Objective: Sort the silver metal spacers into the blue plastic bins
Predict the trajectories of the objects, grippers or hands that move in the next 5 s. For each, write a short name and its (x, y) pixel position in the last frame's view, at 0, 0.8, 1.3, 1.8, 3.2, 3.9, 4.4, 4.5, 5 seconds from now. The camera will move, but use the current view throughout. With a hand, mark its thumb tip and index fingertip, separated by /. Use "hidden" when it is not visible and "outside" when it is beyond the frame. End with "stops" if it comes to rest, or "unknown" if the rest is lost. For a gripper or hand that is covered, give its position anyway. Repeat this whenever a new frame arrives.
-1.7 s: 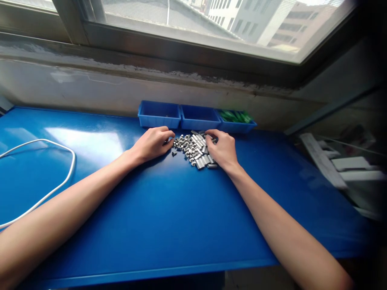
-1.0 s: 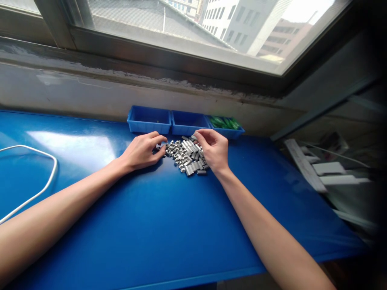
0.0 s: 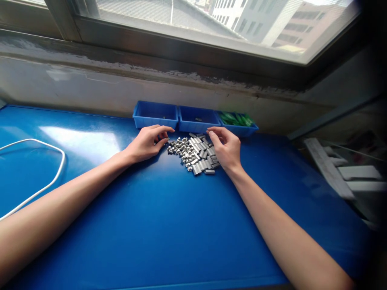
small silver screw: hidden hidden hidden hidden hidden hidden (172, 141) (171, 139) (161, 117)
left hand: (166, 139)/(174, 132) (164, 113)/(160, 103) (168, 133)/(172, 132) (168, 135)/(173, 134) (168, 137)/(174, 136) (172, 144)/(180, 141) (171, 142)/(174, 141) (172, 140)/(174, 137) (163, 118)/(163, 115)
right hand: (210, 131)/(207, 129) (204, 135)/(200, 136) (204, 137)/(201, 132) (203, 139)/(200, 133) (206, 132)/(204, 130) (209, 116)/(207, 111) (208, 131)/(205, 129) stops

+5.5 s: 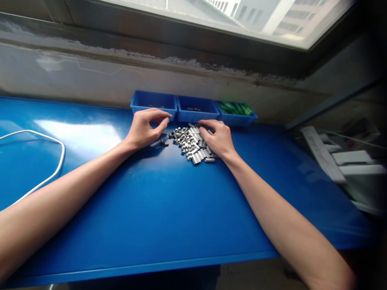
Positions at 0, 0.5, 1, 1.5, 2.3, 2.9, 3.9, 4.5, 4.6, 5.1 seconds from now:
silver metal spacer: hidden hidden hidden hidden hidden hidden hidden (203, 127) (203, 126) (206, 102)
small silver screw: (166, 145) (166, 145) (166, 145) (166, 145) (164, 124) (163, 107) hidden hidden hidden hidden
left hand: (169, 119)/(172, 118) (170, 125)/(174, 125) (169, 126)/(175, 125) (159, 119)/(168, 122) (166, 132)/(170, 131) (171, 108)/(165, 116) (172, 115)/(172, 120) (169, 123)/(169, 127) (169, 125)/(170, 127) (170, 137)/(174, 133)
right hand: (202, 127)/(196, 123) (200, 128)/(198, 123) (201, 126)/(198, 120) (207, 103)/(209, 101) (206, 122)/(203, 121) (206, 121)/(204, 122) (199, 130)/(196, 126) (202, 123)/(201, 120) (204, 121)/(204, 119) (207, 97)/(210, 99)

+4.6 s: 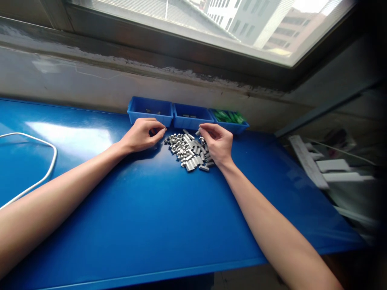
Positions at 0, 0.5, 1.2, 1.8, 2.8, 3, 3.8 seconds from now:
silver metal spacer: (198, 132) (201, 110) hidden hidden hidden hidden hidden
silver metal spacer: hidden hidden hidden hidden hidden (188, 133) (197, 125)
left hand: (165, 131)/(167, 133) (166, 143)/(170, 138) (168, 137)/(166, 137) (167, 134)/(168, 134) (166, 128)/(169, 128) (166, 129)/(169, 128) (168, 137)/(173, 133)
right hand: (199, 128)/(199, 126) (202, 105)/(205, 106) (198, 128)/(196, 126) (196, 129)/(193, 129) (189, 133)/(184, 132) (192, 132)/(188, 133) (195, 124)/(199, 124)

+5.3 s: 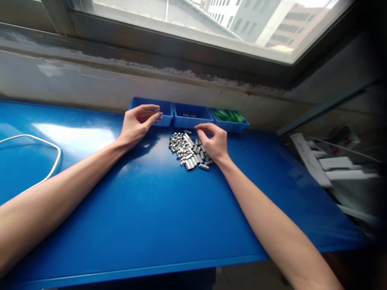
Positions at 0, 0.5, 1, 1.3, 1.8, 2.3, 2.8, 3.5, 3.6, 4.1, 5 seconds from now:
small silver screw: hidden hidden hidden hidden hidden (170, 135) (169, 125) hidden hidden hidden hidden
left hand: (164, 115)/(160, 108) (168, 128)/(170, 126) (170, 142)/(174, 138) (169, 141)/(173, 138) (170, 140)/(172, 139) (170, 136)/(173, 136) (168, 127)/(166, 127) (171, 132)/(173, 129) (171, 134)/(174, 132) (172, 138)/(176, 135) (171, 140)/(171, 139)
right hand: (198, 129)/(193, 128) (194, 131)/(188, 132) (194, 131)/(191, 127) (193, 126)/(193, 125) (199, 124)/(198, 119) (199, 128)/(195, 126) (198, 128)/(195, 127) (198, 135)/(194, 131) (197, 135)/(193, 132) (196, 125)/(193, 124) (202, 128)/(196, 128)

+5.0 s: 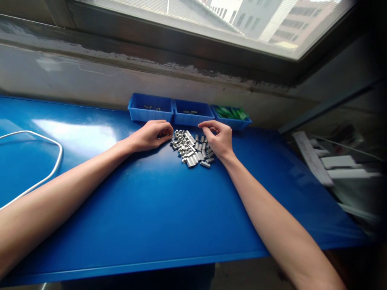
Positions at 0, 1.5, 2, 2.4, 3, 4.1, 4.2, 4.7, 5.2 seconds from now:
left hand: (172, 137)/(172, 137) (172, 140)/(178, 136) (172, 138)/(175, 138) (173, 136)/(174, 136) (172, 134)/(173, 136) (162, 109)/(161, 96) (163, 111)/(160, 94) (168, 119)/(173, 111) (173, 139)/(180, 135)
right hand: (204, 126)/(198, 126) (197, 131)/(201, 131) (199, 130)/(197, 133) (196, 135)/(195, 131) (198, 120)/(203, 121) (200, 127)/(197, 125) (198, 128)/(195, 125) (194, 130)/(189, 129) (197, 132)/(191, 131)

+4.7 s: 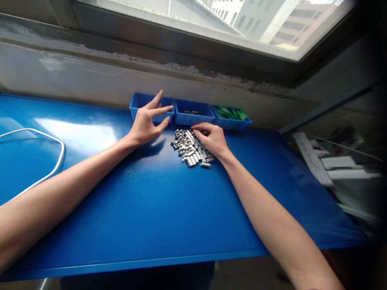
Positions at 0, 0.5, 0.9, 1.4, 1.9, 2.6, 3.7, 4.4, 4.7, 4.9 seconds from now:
silver metal spacer: hidden hidden hidden (195, 132) (204, 113) hidden hidden hidden hidden hidden
left hand: (169, 119)/(174, 111) (174, 138)/(181, 135) (174, 138)/(183, 133) (174, 137)/(181, 134) (173, 137)/(183, 133) (177, 127)/(170, 128) (171, 125)/(177, 110) (174, 136)/(181, 136) (172, 133)/(176, 131) (171, 131)/(172, 132)
right hand: (195, 130)/(190, 128) (198, 132)/(191, 131) (199, 131)/(195, 129) (196, 133)/(192, 128) (203, 113)/(204, 110) (197, 133)/(190, 129) (197, 125)/(199, 126) (202, 116)/(204, 104) (201, 119)/(201, 113) (199, 125)/(197, 123)

